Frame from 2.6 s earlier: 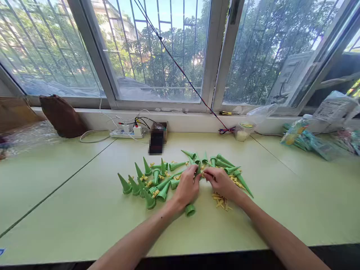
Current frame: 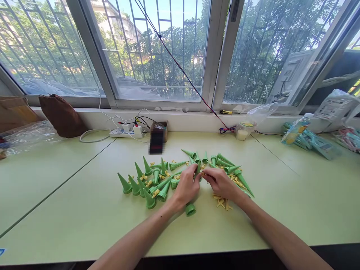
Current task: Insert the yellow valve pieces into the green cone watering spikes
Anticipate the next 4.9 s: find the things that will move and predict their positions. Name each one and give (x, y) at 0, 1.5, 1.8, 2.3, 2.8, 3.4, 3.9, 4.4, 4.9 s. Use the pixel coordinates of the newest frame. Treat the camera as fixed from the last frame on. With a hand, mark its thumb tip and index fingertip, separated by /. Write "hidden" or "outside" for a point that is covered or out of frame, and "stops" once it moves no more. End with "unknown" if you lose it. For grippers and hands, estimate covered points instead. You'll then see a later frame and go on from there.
left hand: (200, 173)/(200, 176) (198, 172)/(200, 168) (198, 172)/(199, 167) (198, 173)/(202, 170) (199, 173)/(202, 172) (195, 168)/(198, 167) (196, 170)/(199, 169) (198, 172)/(201, 172) (199, 174)/(202, 176)
right hand: (205, 174)/(208, 182) (207, 177)/(207, 180) (207, 176)/(207, 179) (208, 171)/(205, 171) (207, 173)/(202, 172) (200, 184)/(200, 182) (204, 180)/(201, 182) (207, 177)/(206, 178) (207, 175)/(205, 178)

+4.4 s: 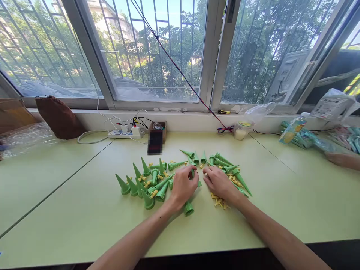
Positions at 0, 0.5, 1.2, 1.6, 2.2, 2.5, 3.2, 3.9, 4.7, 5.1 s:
pile of yellow valve pieces: (219, 202) (219, 202) (219, 202) (219, 202) (219, 202) (219, 202) (219, 202) (219, 202) (219, 202) (215, 208)
right hand: (206, 177)/(204, 178) (205, 175)/(204, 178) (205, 175)/(205, 178) (205, 175)/(205, 178) (205, 174)/(205, 178) (203, 175)/(206, 179) (200, 175)/(204, 178) (207, 182)/(210, 182) (206, 176)/(210, 179) (209, 211)/(208, 189)

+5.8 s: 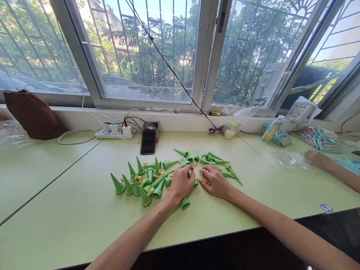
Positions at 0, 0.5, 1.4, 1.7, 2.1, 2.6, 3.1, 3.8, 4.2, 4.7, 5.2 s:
small yellow valve piece: hidden hidden (199, 172) (190, 165) (193, 165) (194, 165) (190, 165) (192, 166) (192, 166) (192, 165) (195, 166)
left hand: (194, 171)/(195, 172) (194, 172)/(196, 172) (194, 173)/(197, 165) (191, 168)/(195, 168) (195, 168)/(197, 170) (196, 168)/(196, 172) (191, 165)/(189, 172) (194, 170)/(190, 178) (193, 168)/(188, 178) (193, 167)/(189, 176) (196, 168)/(198, 169)
right hand: (200, 180)/(199, 174) (202, 179)/(198, 172) (202, 169)/(198, 167) (194, 166)/(189, 164) (197, 165)/(195, 164) (199, 163)/(195, 164) (203, 160)/(200, 158) (201, 166)/(198, 165) (201, 167)/(198, 167) (200, 161)/(198, 161) (197, 163)/(197, 164)

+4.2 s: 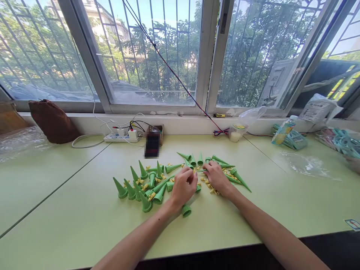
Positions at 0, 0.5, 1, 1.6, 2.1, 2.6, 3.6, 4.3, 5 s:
green cone watering spike: (190, 179) (189, 178) (191, 177) (193, 178) (194, 177) (193, 171) stops
left hand: (196, 173)/(191, 183) (196, 172)/(192, 181) (199, 173)/(201, 174) (200, 177)/(204, 176) (200, 176)/(204, 177) (198, 174)/(201, 174) stops

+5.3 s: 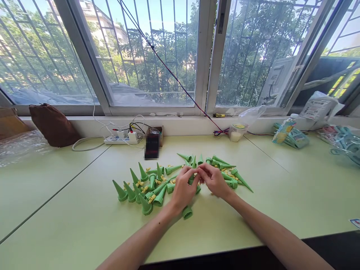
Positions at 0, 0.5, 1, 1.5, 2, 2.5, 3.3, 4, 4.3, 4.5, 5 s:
left hand: (199, 175)/(202, 174) (199, 175)/(202, 176) (199, 175)/(202, 176) (199, 175)/(201, 178) (200, 177)/(201, 178) (200, 176)/(201, 178) (200, 177)/(201, 180) stops
right hand: (199, 170)/(197, 173) (199, 170)/(197, 175) (198, 170)/(197, 175) (199, 171)/(198, 177) (200, 172)/(200, 178) (199, 171)/(200, 179) (199, 172)/(200, 179) (199, 174)/(203, 182) stops

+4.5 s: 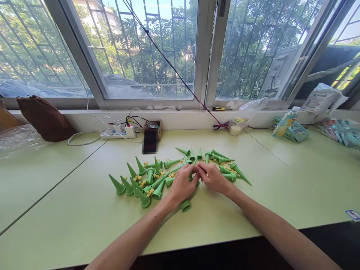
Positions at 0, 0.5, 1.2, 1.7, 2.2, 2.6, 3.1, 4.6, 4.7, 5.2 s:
right hand: (197, 168)/(201, 176) (197, 168)/(200, 176) (197, 168)/(201, 176) (198, 169)/(201, 176) (198, 169)/(201, 176) (198, 169)/(201, 175) (197, 169)/(201, 176) (198, 169)/(200, 176) (197, 171)/(199, 176) (201, 162)/(199, 166)

